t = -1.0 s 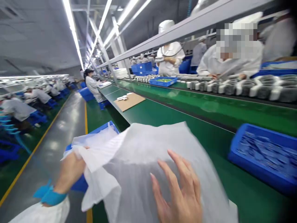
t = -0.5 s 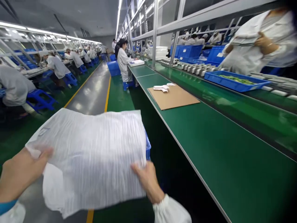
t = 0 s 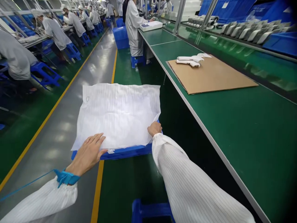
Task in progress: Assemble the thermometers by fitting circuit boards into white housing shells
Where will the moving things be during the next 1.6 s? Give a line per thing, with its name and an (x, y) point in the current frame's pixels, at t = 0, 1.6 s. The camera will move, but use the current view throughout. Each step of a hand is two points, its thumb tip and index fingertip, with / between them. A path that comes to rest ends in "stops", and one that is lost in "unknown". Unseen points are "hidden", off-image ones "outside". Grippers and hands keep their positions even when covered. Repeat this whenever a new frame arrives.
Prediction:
white foam packing sheet: (118, 118) (127, 156)
left hand: (107, 148)/(105, 137) (115, 174)/(119, 159)
right hand: (145, 122)/(149, 121) (151, 168)/(153, 165)

